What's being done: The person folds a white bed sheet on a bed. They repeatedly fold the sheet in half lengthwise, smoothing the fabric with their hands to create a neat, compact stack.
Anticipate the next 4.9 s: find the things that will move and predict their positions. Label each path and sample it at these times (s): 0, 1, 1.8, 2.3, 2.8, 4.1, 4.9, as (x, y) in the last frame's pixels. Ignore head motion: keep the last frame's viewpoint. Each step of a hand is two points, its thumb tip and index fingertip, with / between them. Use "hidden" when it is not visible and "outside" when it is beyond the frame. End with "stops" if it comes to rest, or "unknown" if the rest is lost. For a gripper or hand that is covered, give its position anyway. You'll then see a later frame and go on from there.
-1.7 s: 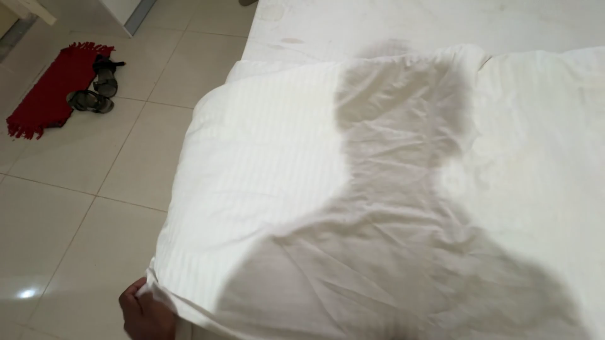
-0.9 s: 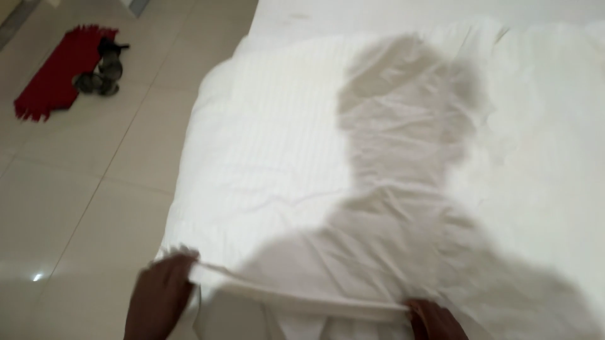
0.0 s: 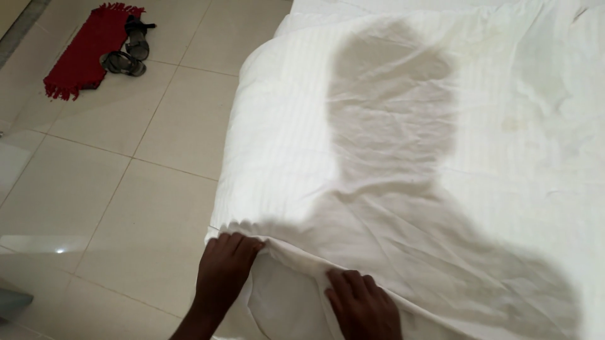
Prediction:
white striped bed sheet: (425, 156) (418, 157) (399, 153) (417, 159) (445, 161) (484, 182) (513, 196)
left hand: (258, 252)/(257, 243) (240, 228)/(245, 232) (284, 261)/(295, 245) (297, 253)/(303, 242) (299, 252)/(304, 240) (363, 272)/(372, 263) (446, 335)/(449, 317)
right hand: (328, 290)/(331, 269) (337, 275)/(332, 263) (318, 247)/(320, 245) (346, 281)/(354, 273) (400, 272)/(398, 267) (468, 323)/(471, 306) (477, 319)/(472, 307)

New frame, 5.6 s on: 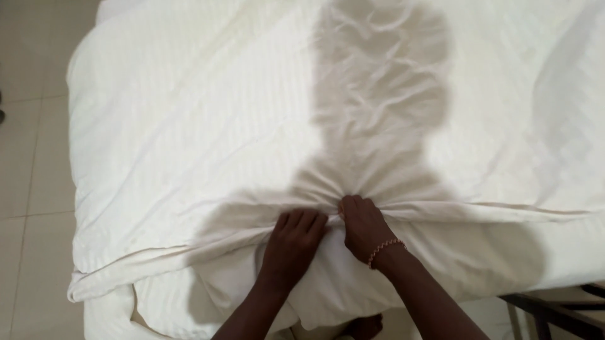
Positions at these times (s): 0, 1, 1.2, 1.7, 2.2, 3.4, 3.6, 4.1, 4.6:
white striped bed sheet: (340, 113) (344, 111) (343, 112) (333, 115) (324, 115) (304, 117) (302, 116) (299, 116) (296, 117)
left hand: (327, 235)/(322, 220) (316, 207)/(316, 204) (326, 206)/(318, 204) (311, 211)/(306, 200) (139, 285)/(134, 266) (107, 295)/(125, 258) (109, 288)/(112, 265) (101, 285)/(92, 269) (84, 281)/(90, 264)
right hand: (354, 227)/(344, 215) (368, 210)/(368, 210) (365, 212)/(366, 209) (349, 236)/(326, 204) stops

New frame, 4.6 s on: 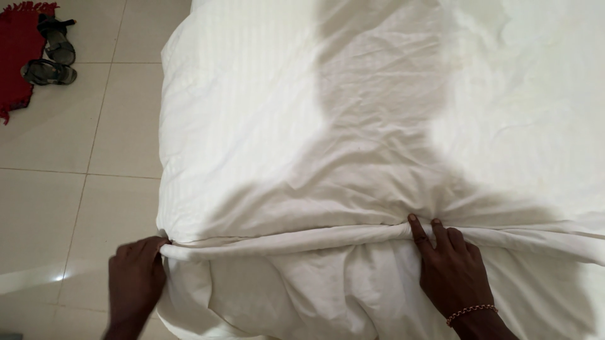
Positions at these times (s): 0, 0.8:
left hand: (156, 253)/(162, 238) (164, 233)/(161, 223)

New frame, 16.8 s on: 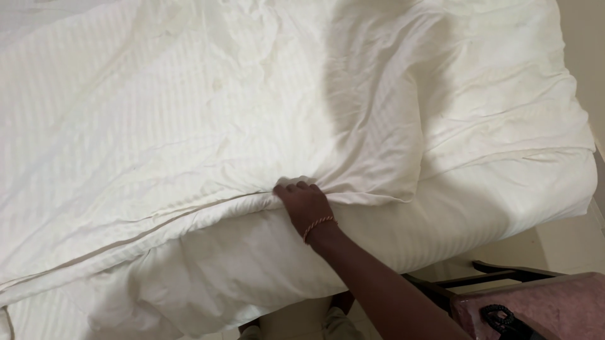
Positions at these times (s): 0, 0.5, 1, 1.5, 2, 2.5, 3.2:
white striped bed sheet: (208, 118) (204, 117) (212, 117) (219, 111) (224, 100) (214, 104) (214, 115)
right hand: (285, 200)/(276, 191) (293, 202)/(281, 196) (283, 197)/(282, 193) (290, 200)/(292, 190) (367, 188)/(360, 175) (354, 173)/(358, 167) (399, 179)/(387, 166)

